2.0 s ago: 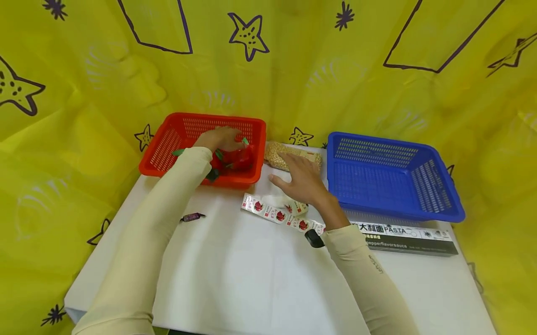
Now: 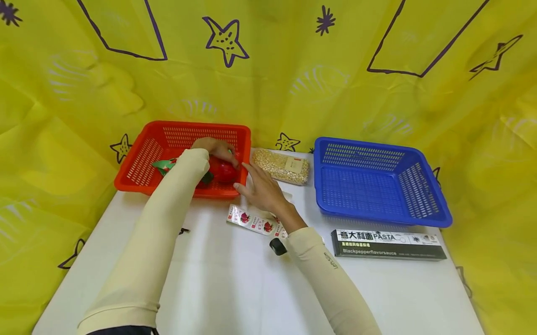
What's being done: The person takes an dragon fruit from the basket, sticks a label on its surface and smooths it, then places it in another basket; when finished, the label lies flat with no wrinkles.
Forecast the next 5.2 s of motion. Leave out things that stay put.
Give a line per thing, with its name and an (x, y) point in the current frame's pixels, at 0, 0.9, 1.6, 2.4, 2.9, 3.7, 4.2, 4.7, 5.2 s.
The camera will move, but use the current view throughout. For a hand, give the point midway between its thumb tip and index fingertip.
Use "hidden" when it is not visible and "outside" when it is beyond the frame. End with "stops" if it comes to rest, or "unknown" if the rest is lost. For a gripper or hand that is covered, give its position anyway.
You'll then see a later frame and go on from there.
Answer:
red dragon fruit with green tips: (223, 169) (216, 161) (228, 218) (247, 253) (250, 245) (260, 240) stops
white label with dragon fruit print: (310, 245) (310, 245) (310, 245) (310, 245) hidden hidden (307, 240) (308, 246) (291, 248)
left hand: (240, 161) (234, 153) (251, 219) (268, 260) (271, 253) (272, 238) (269, 236) (270, 236) (262, 234)
right hand: (242, 173) (244, 174) (252, 178) (277, 199) (310, 230) (308, 238) (310, 237) (313, 245) (297, 237)

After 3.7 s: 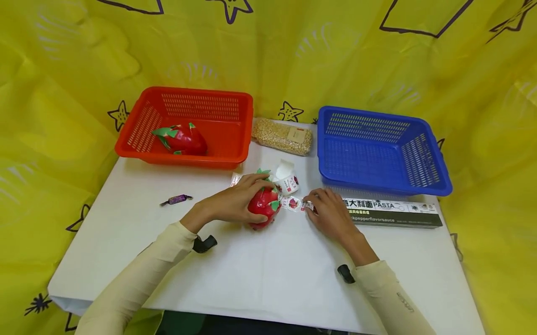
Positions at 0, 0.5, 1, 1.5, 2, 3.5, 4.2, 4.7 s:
white label with dragon fruit print: hidden (308, 206) (310, 212) (294, 211) (257, 209) (258, 209) (260, 204) (259, 205)
left hand: (275, 204) (272, 203) (273, 202) (264, 201) (255, 204) (265, 189) (263, 198) (263, 199)
right hand: (309, 206) (311, 205) (314, 212) (299, 203) (266, 200) (269, 201) (268, 210) (269, 206)

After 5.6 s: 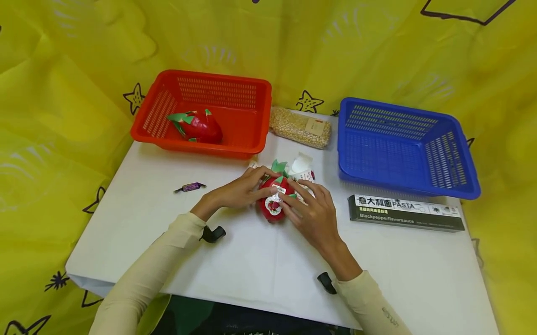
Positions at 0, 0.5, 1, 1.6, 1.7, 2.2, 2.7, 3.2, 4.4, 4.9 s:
red dragon fruit with green tips: (275, 198) (274, 199) (275, 198) (275, 198) (275, 199) (275, 197) (273, 196) (272, 193) (343, 161) (382, 153)
white label with dragon fruit print: (274, 201) (275, 200) (275, 199) (275, 200) (275, 200) (275, 197) (275, 196) (273, 196) (352, 167) (392, 153)
left hand: (280, 184) (280, 183) (279, 187) (280, 184) (279, 183) (278, 179) (275, 177) (271, 173) (308, 160) (342, 154)
right hand: (286, 199) (282, 199) (285, 200) (284, 199) (284, 199) (281, 191) (272, 186) (270, 189) (341, 158) (381, 149)

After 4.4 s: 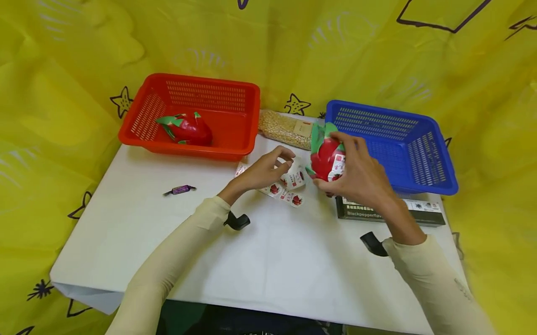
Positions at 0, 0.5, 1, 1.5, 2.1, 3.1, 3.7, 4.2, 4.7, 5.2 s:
red dragon fruit with green tips: (328, 159) (365, 151) (365, 146) (354, 142) (356, 144) stops
white label with dragon fruit print: (337, 166) (375, 151) (369, 148) (356, 144) (361, 149) (366, 151) stops
left hand: (296, 160) (329, 154) (335, 150) (336, 150) (336, 151) (336, 151) (329, 149) (295, 141) (276, 135) (251, 125)
right hand: (327, 157) (365, 148) (361, 148) (349, 145) (350, 146) (352, 141) (354, 130) (337, 141) (324, 147) (292, 139)

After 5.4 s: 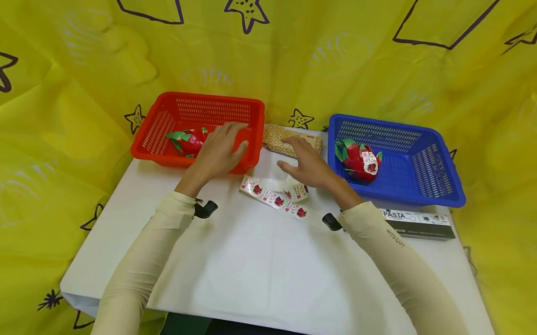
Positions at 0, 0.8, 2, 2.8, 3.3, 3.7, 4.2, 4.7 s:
red dragon fruit with green tips: (192, 142) (192, 142) (201, 146) (201, 146) (210, 136) (224, 132) (254, 174) (252, 226)
left hand: (251, 135) (227, 118) (214, 136) (216, 140) (229, 129) (243, 124) (275, 172) (272, 230)
right hand: (284, 152) (256, 148) (255, 148) (255, 149) (256, 149) (266, 154) (281, 162) (289, 176)

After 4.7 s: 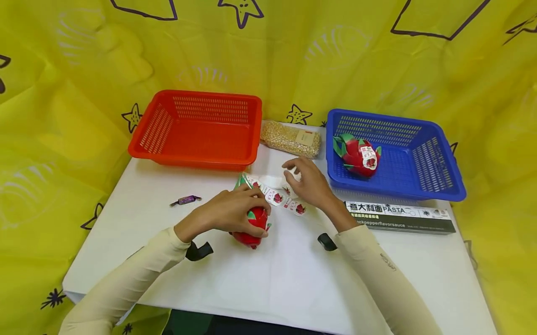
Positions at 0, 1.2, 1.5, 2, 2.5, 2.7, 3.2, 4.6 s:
red dragon fruit with green tips: (250, 223) (260, 215) (261, 212) (264, 206) stops
white label with dragon fruit print: (297, 207) (289, 203) (288, 203) (291, 208) (296, 200) (292, 192) (260, 212) (260, 212)
strip of printed sticker labels: (278, 194) (282, 188) (281, 191) (284, 189) (284, 178) stops
left hand: (270, 227) (282, 216) (271, 211) (272, 203) (267, 203) (261, 202) (257, 202) (261, 193)
right hand: (288, 172) (294, 203) (297, 204) (298, 209) (298, 199) (299, 191) (266, 203) (269, 192)

